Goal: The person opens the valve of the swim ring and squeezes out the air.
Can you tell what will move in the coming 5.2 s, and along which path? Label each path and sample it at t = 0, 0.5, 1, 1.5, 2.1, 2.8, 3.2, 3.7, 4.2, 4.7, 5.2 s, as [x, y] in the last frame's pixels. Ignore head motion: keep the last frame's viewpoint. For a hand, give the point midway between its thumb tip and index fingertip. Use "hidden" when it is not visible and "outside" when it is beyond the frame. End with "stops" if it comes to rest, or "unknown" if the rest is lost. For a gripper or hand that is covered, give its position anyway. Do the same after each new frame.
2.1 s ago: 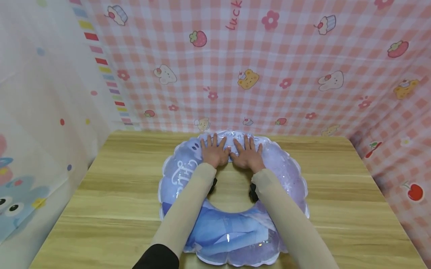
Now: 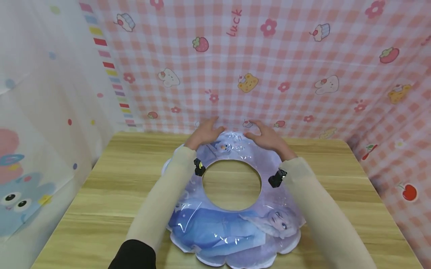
left hand: [220, 122] [211, 127] [195, 157] [197, 168] [199, 171] stops
right hand: [245, 127] [258, 138] [266, 166] [262, 178] [261, 180] unknown

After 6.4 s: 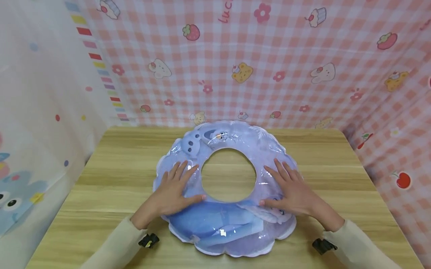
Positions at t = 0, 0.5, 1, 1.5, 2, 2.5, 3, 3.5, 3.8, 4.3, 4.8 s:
left hand: [202, 178] [205, 195] [204, 195] unknown
right hand: [260, 181] [255, 194] [254, 194] unknown

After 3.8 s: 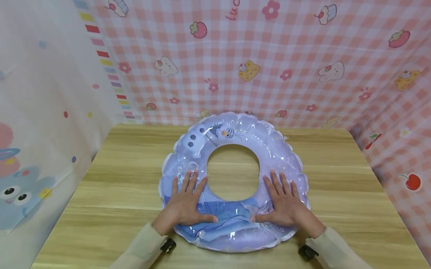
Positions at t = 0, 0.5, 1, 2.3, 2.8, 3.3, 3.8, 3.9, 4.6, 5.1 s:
right hand: [256, 193] [256, 193] [256, 191] [261, 148] [244, 134] [234, 131] [233, 137] stops

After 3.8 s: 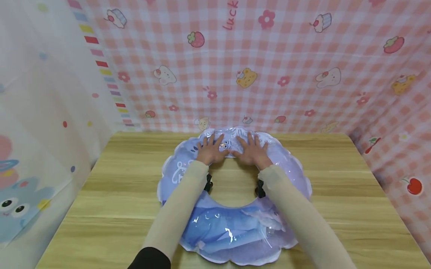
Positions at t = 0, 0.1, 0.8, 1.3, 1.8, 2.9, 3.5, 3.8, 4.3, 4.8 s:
right hand: [232, 142] [232, 143] [231, 144] [232, 145] [232, 144] [245, 131] [262, 143] [266, 160] [265, 180] [264, 183]

